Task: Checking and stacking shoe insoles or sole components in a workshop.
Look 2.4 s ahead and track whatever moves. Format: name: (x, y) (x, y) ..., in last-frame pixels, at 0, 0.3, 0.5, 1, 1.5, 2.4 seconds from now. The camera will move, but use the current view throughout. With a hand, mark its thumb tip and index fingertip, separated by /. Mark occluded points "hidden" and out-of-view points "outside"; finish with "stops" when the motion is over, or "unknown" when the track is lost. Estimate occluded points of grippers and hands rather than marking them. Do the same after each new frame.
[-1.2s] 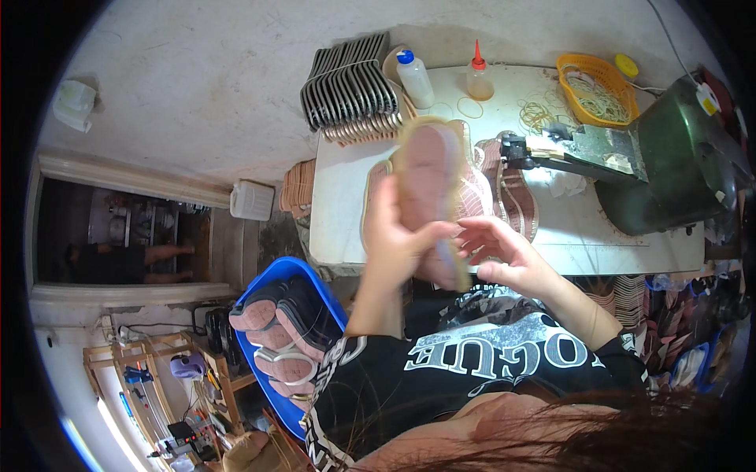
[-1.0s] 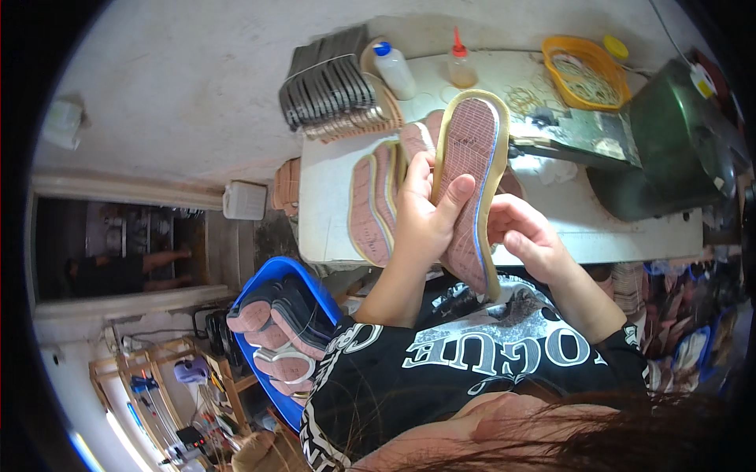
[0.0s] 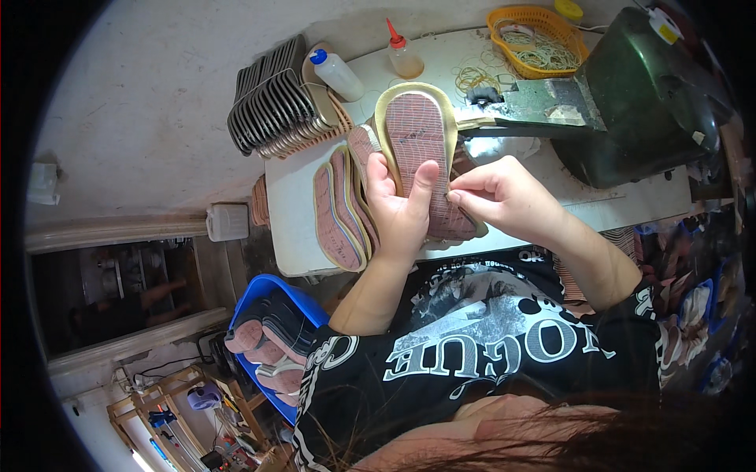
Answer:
pink insole with yellow edging: (419, 165) (429, 153) (445, 150) (457, 130) (453, 120) (426, 114)
left hand: (439, 162)/(414, 157) (441, 130)/(427, 112) (448, 104)/(429, 96) (457, 82)/(427, 86) (450, 71)/(415, 74) (442, 109)/(423, 101)
right hand: (457, 200)/(454, 194) (455, 205)/(443, 199) (464, 182)/(450, 177) (477, 149)/(462, 145) (461, 165)/(446, 170) (464, 109)/(442, 123)

